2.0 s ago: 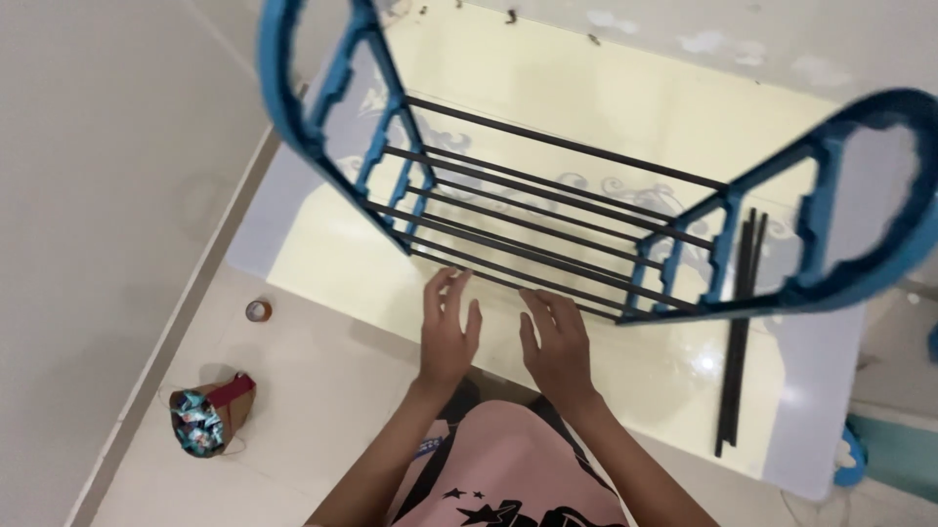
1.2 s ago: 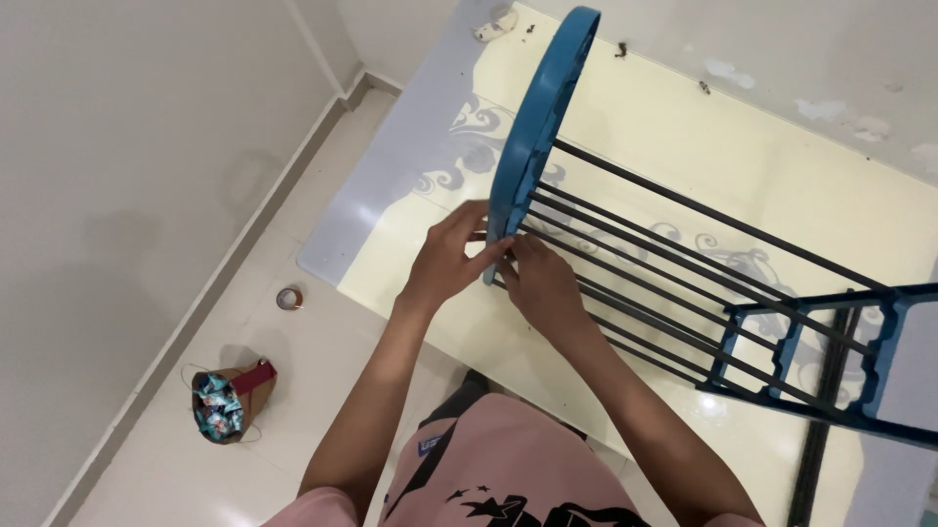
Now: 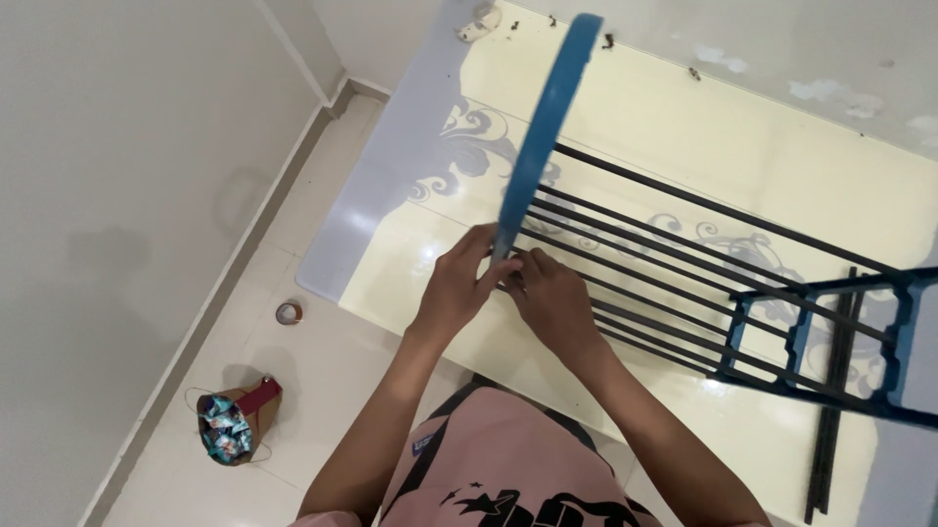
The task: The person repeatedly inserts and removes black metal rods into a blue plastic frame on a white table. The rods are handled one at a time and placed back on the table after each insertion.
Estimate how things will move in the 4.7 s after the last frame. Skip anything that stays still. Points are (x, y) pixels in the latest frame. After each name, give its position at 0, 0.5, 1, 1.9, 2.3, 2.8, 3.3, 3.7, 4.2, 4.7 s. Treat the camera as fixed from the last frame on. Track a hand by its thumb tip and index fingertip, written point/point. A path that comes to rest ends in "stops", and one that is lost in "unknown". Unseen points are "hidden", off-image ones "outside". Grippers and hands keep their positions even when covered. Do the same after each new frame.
black metal rod: (689, 334) (651, 327) (618, 322) (627, 336) (618, 335) (614, 348) (625, 392) (676, 411) (724, 448) (805, 484)
left hand: (516, 262)/(501, 233) (544, 300)/(543, 284) (675, 359)/(687, 336) (793, 405)/(816, 391) (786, 406)/(781, 393) (784, 411)/(752, 395) (768, 447)/(765, 437) (732, 441)/(718, 427) (752, 469)/(737, 451) (762, 478)/(748, 463)
right hand: (507, 282)/(515, 263) (562, 317)/(579, 288) (674, 376)/(699, 348) (810, 414)/(837, 398) (804, 414)/(828, 401) (814, 417)/(838, 403) (794, 458)/(802, 441) (862, 484)/(871, 472) (834, 492)/(834, 479) (834, 503)/(836, 490)

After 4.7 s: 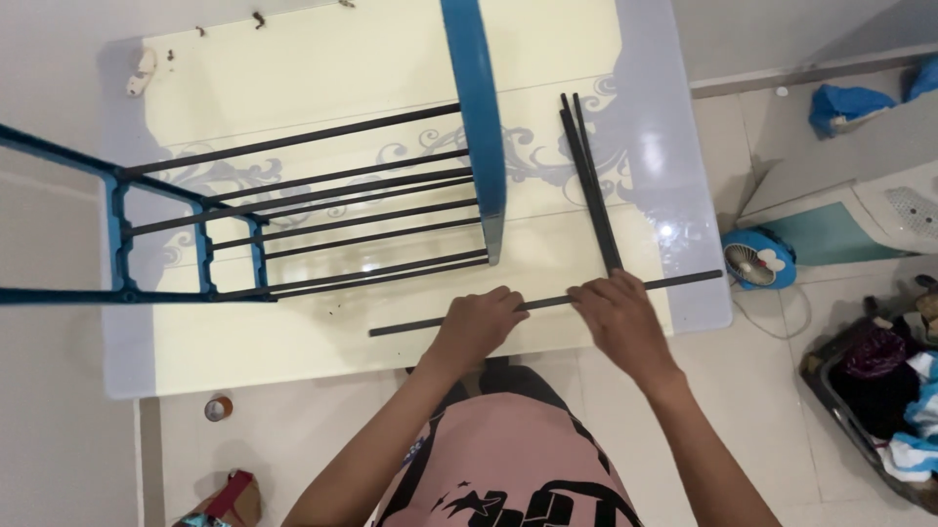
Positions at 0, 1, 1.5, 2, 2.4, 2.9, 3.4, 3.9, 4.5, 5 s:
black metal rod: (545, 303) (678, 291) (632, 221) (617, 213) (615, 211) (619, 200) (598, 175) stops
left hand: (525, 317)/(513, 311) (581, 247)/(591, 221) (579, 229)/(587, 200) (578, 228)/(583, 201) (576, 232)/(582, 203) (573, 246)/(579, 215) (559, 276)/(563, 239) (516, 304)/(520, 267) (336, 289)/(318, 252) (172, 316)/(176, 294)
right hand: (575, 305)/(572, 292) (682, 309)/(685, 302) (635, 246)/(637, 233) (620, 242)/(622, 227) (619, 243)/(628, 225) (614, 257)/(623, 235) (589, 275)/(597, 249) (534, 290)/(541, 261) (366, 280)/(360, 253) (243, 247)/(220, 221)

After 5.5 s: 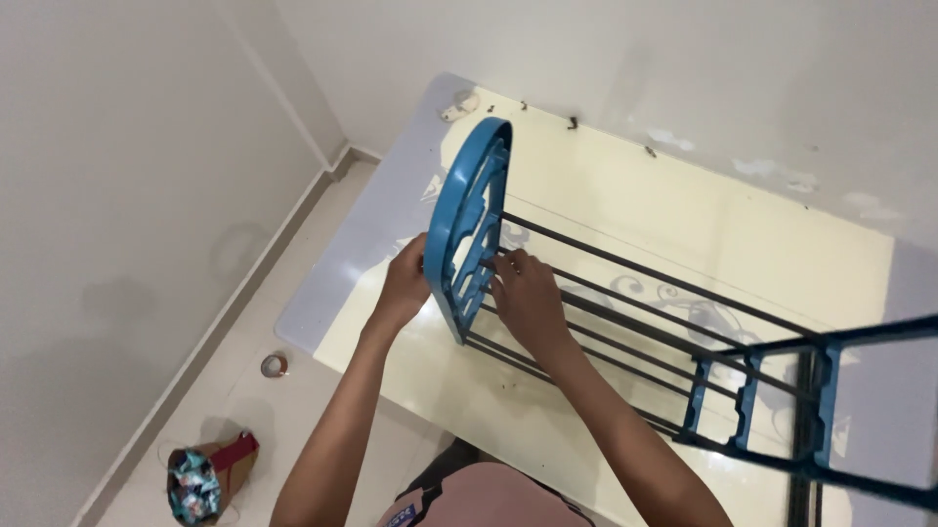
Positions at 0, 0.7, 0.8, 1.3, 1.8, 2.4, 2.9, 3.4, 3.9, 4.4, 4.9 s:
black metal rod: (645, 325) (651, 328) (654, 330) (656, 336) (657, 338) (655, 335) (651, 335) (647, 333) (637, 326) (613, 316) (592, 328)
left hand: (442, 261)/(448, 248) (480, 284)/(481, 269) (478, 284)/(477, 270) (477, 286)/(471, 263) (479, 284)/(469, 269) (480, 280)/(474, 257) (472, 282)/(474, 237) (471, 269)/(466, 236) (404, 272)/(404, 270) (507, 308)/(509, 293) (607, 337)/(616, 321)
right hand: (493, 281)/(495, 259) (485, 269)/(491, 264) (485, 270)/(493, 267) (483, 273)/(496, 271) (484, 273)/(495, 270) (482, 271)/(494, 268) (477, 271)/(496, 268) (482, 273)/(499, 262) (495, 287)/(502, 268) (533, 296)/(534, 278) (619, 353)/(631, 328)

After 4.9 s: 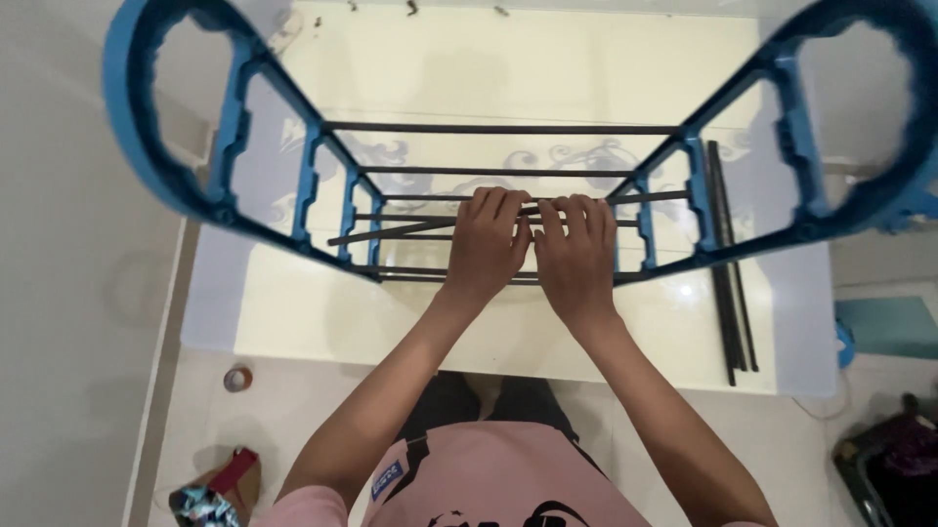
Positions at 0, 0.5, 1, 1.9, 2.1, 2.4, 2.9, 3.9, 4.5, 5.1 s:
black metal rod: (509, 218) (517, 222) (531, 225) (530, 214) (538, 217) (561, 228) (588, 234) (677, 323) (792, 358) (845, 337)
left hand: (524, 221)/(527, 201) (630, 220)/(639, 197) (701, 212)/(698, 197) (703, 216)/(681, 212) (702, 217)/(680, 213) (693, 226)/(687, 214) (696, 284)/(690, 270) (649, 329)/(641, 318) (715, 362)/(711, 356) (734, 310)/(756, 287)
right hand: (542, 232)/(544, 203) (639, 250)/(649, 213) (733, 293)/(728, 290) (715, 216)/(730, 172) (716, 214)/(728, 175) (764, 226)/(773, 207) (719, 284)/(729, 268) (750, 355)/(754, 343) (804, 367)/(801, 354) (843, 363)/(842, 358)

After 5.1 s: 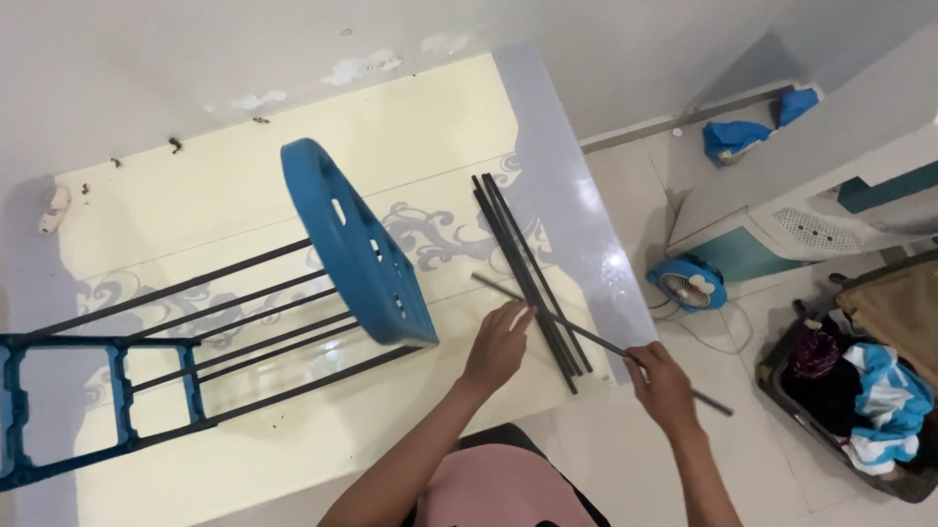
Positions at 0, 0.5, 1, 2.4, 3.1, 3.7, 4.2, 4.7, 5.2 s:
black metal rod: (602, 344) (565, 272) (551, 277) (518, 268) stops
black metal rod: (169, 290) (169, 290) (169, 290) (169, 290) (169, 290) (210, 259) (230, 251) (225, 255) (222, 257)
left hand: (519, 338)/(531, 311) (512, 319)/(504, 286) (512, 316)/(503, 283) (316, 419)/(297, 390) outside outside (73, 320)/(86, 313) stops
right hand: (628, 360)/(628, 354) (582, 306)/(582, 294) (568, 304)/(562, 286) (343, 409)/(332, 384) (145, 411)/(114, 390) (55, 323)/(35, 304) (62, 310)/(76, 304) (60, 313)/(73, 306) (57, 314)/(67, 304)

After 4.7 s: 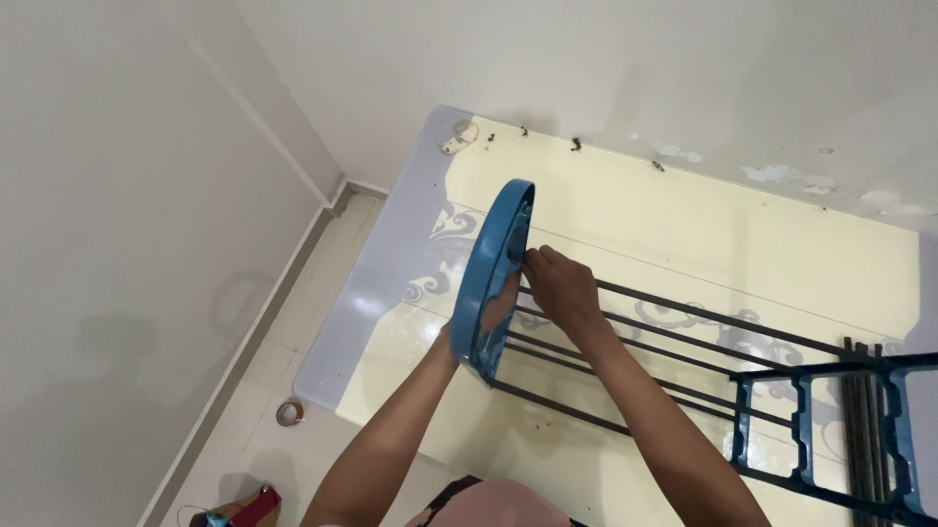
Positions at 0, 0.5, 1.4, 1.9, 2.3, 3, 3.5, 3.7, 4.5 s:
black metal rod: (692, 309) (691, 310) (700, 315) (700, 316) (662, 310) (662, 310) (662, 310) (662, 310) (638, 304)
left hand: (518, 269)/(519, 272) (515, 270)/(519, 273) (519, 269)/(522, 266) (492, 292)/(482, 295) (442, 317)/(438, 300) (577, 399)/(575, 387) (765, 492)/(775, 474) (806, 465)/(816, 446) (822, 356)/(813, 349)
right hand: (522, 264)/(530, 264) (521, 264)/(528, 260) (530, 273)/(537, 270) (549, 303)/(551, 276) (554, 335)/(565, 300) (618, 406)/(641, 373) (783, 525)/(806, 498) outside (857, 384)/(869, 355)

